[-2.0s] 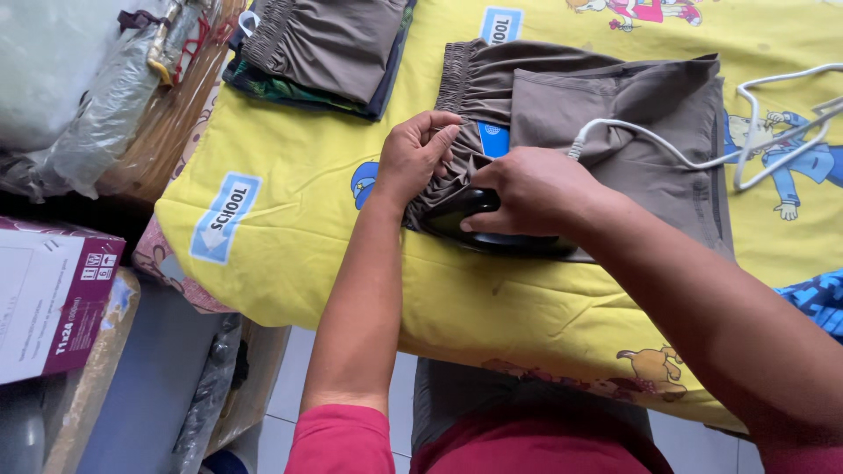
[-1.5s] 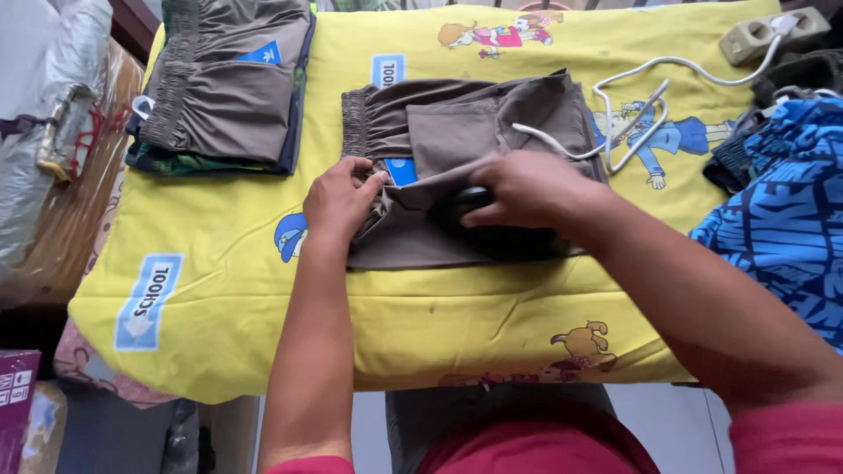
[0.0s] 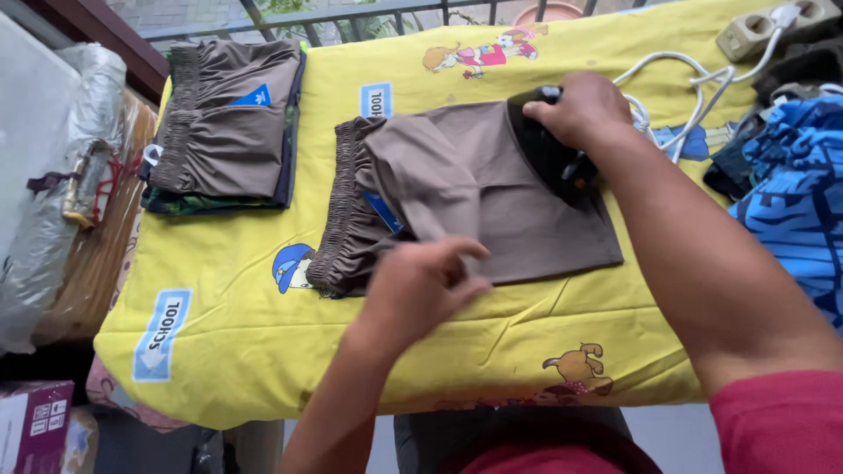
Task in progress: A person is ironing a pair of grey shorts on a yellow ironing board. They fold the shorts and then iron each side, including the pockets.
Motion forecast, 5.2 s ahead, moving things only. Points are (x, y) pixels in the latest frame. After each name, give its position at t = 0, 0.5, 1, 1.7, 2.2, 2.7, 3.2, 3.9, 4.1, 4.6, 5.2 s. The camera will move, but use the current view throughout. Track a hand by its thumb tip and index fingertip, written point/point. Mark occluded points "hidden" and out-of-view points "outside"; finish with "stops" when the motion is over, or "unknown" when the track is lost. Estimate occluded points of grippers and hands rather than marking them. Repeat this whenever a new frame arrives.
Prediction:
grey shorts with blue tag: (468, 198) (460, 206) (452, 193) (458, 205) (463, 204) (458, 200) (466, 188) (450, 198) (447, 195) (435, 173) (420, 65)
black iron with white cord: (553, 147) (511, 157) (490, 145) (491, 133) (614, 88) (622, 72) (616, 63) stops
left hand: (488, 289)/(484, 261) (414, 169)/(397, 158) (457, 244)/(452, 231) (391, 198)/(376, 166) (407, 200)/(380, 166) (410, 191)/(417, 179) (451, 213)/(441, 183) (441, 279)/(442, 266) (421, 244)/(429, 241) (318, 192)/(326, 168) (315, 136)/(325, 121)
right hand: (524, 107)/(562, 115) (487, 137)/(506, 124) (454, 139)/(465, 119) (454, 124)/(482, 102) (603, 36)/(643, 50) (640, 92)/(667, 79) (578, 120)/(566, 88) (458, 132)/(456, 97) (466, 134)/(469, 131) (526, 79)/(535, 70) (560, 73)/(534, 64)

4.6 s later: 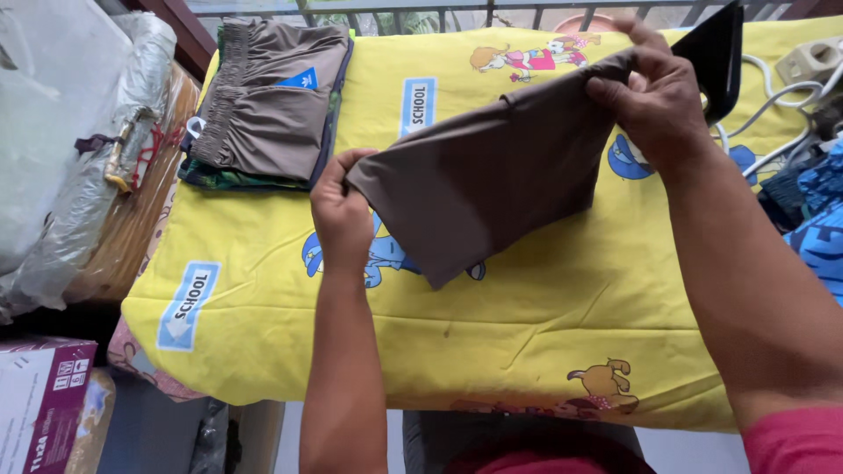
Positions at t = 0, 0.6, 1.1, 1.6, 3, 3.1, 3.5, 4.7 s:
grey shorts with blue tag: (487, 171) (483, 61) (482, 171) stops
black iron with white cord: (711, 66) (711, 66) (711, 66) (711, 66) (628, 119) (599, 150) (546, 146) (528, 155)
left hand: (363, 179)/(374, 156) (367, 122)/(380, 108) (384, 149)/(366, 151) (417, 130)/(396, 95) (523, 191)/(503, 146) (521, 191)/(500, 146) (516, 193)/(493, 145) (486, 175)/(471, 135)
right hand: (589, 83)/(598, 76) (622, 81)/(596, 69) (570, 144)/(585, 138) (555, 126)/(577, 83) (623, 86)/(668, 97) (582, 115)/(627, 122) (520, 104)/(554, 104) (500, 116)/(534, 109)

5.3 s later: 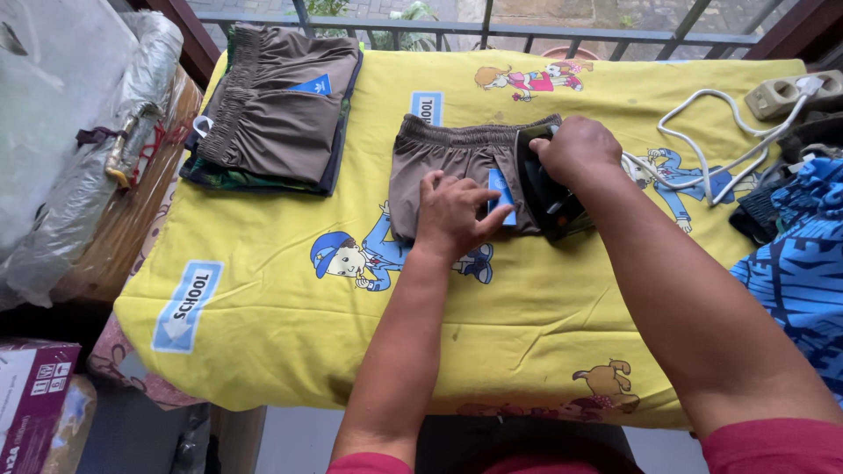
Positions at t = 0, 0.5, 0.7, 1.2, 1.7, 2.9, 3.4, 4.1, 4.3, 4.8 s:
grey shorts with blue tag: (490, 179) (490, 179) (490, 179) (490, 179) (490, 179) (490, 179) (490, 179) (490, 179) (483, 178) (433, 171)
black iron with white cord: (556, 178) (556, 175) (533, 169) (466, 137) (408, 143) (509, 256) (561, 174) (634, 155) stops
left hand: (512, 209)/(499, 197) (457, 192)/(433, 161) (459, 196)/(430, 165) (480, 212)/(410, 158) (387, 167)/(356, 149) (462, 177)/(464, 154) (466, 201)/(450, 167) (488, 201)/(468, 159) (489, 203)/(469, 166) (432, 167)/(436, 166)
right hand: (537, 141)/(569, 143) (537, 147)/(566, 151) (511, 134)/(540, 132) (461, 145)/(470, 121) (385, 119)/(416, 133) (492, 233)/(527, 220) (546, 138)/(580, 134) (554, 162)/(586, 145) (538, 176)/(571, 171) (432, 215)/(430, 199)

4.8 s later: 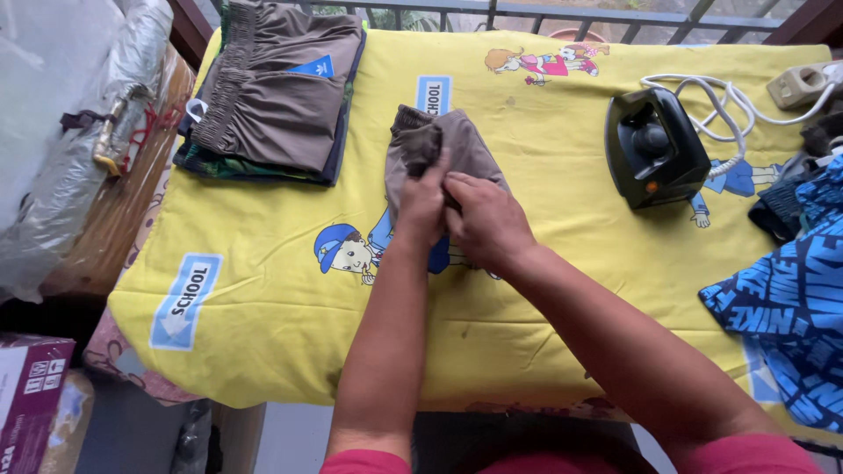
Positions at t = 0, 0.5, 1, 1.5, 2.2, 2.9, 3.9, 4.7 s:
grey shorts with blue tag: (445, 158) (429, 144) (497, 137) (476, 164) (489, 148) (492, 160) stops
black iron with white cord: (655, 147) (655, 147) (655, 147) (655, 147) (655, 147) (655, 147) (596, 135) (565, 141)
left hand: (443, 154)/(447, 153) (390, 141)/(423, 120) (420, 148)/(436, 140) (391, 170)/(390, 150) (412, 158)/(409, 135) (445, 167)/(436, 115) (486, 195)/(437, 140) (485, 196)/(437, 141)
right hand: (445, 205)/(441, 188) (456, 209)/(493, 126) (602, 110)/(589, 114) (588, 128)/(583, 114) (559, 106)/(582, 89) (524, 127)/(548, 68) (580, 97)/(599, 70) (547, 101)/(576, 91)

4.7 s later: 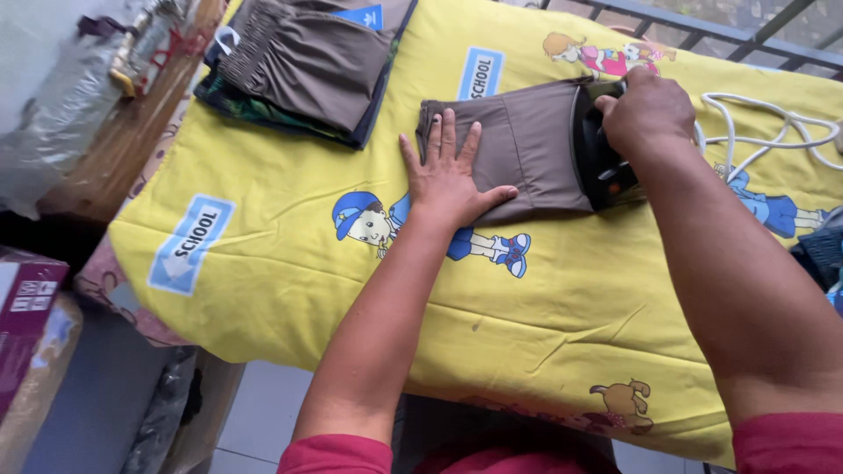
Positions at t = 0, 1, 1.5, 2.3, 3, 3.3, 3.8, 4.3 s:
grey shorts with blue tag: (529, 151) (529, 151) (529, 151) (529, 151) (545, 165) (536, 210) (498, 201) (562, 119)
black iron with white cord: (610, 145) (555, 170) (509, 162) (592, 147) (751, 123) (766, 166) (754, 164) (754, 164)
left hand: (518, 189)/(477, 121) (507, 175)/(471, 117) (393, 120)/(391, 96) (503, 190)/(477, 140) (467, 168)/(431, 149) (465, 233)/(440, 207) (419, 195)/(376, 162) (434, 154)/(418, 141)
right hand: (600, 99)/(631, 94) (528, 135)/(532, 112) (478, 128)/(487, 107) (575, 96)/(595, 93) (775, 104)/(799, 108) (783, 180)/(814, 177) (550, 163)/(587, 137) (591, 87)/(597, 68)

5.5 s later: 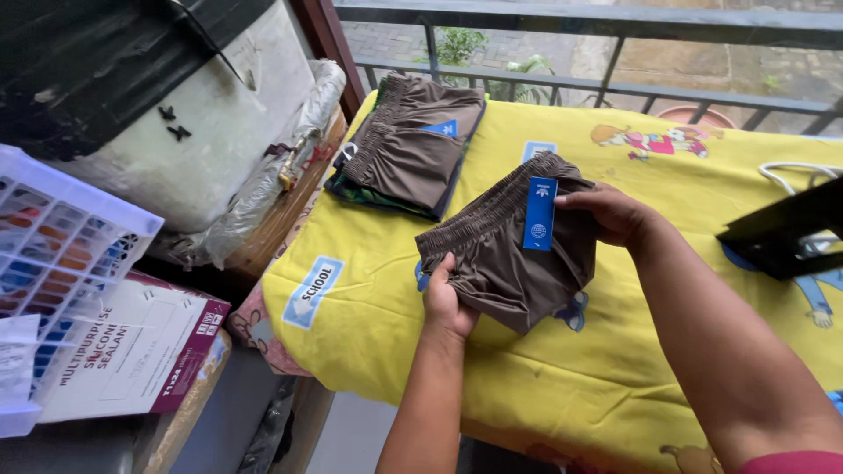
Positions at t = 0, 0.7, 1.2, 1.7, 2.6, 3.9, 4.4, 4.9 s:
grey shorts with blue tag: (511, 246) (410, 151) (414, 145) stops
left hand: (450, 249)/(471, 244) (370, 178)/(343, 184) (443, 189)/(404, 154) (446, 183)/(399, 154) (470, 188)/(437, 147) (725, 357)/(734, 348) (755, 380)/(764, 362) (674, 317)/(679, 298)
right hand: (552, 204)/(544, 192) (419, 102)/(433, 45) (394, 125)/(402, 99) (387, 131)/(396, 100) (477, 151)/(494, 122) (737, 366)/(747, 343) outside (688, 422)/(679, 376)

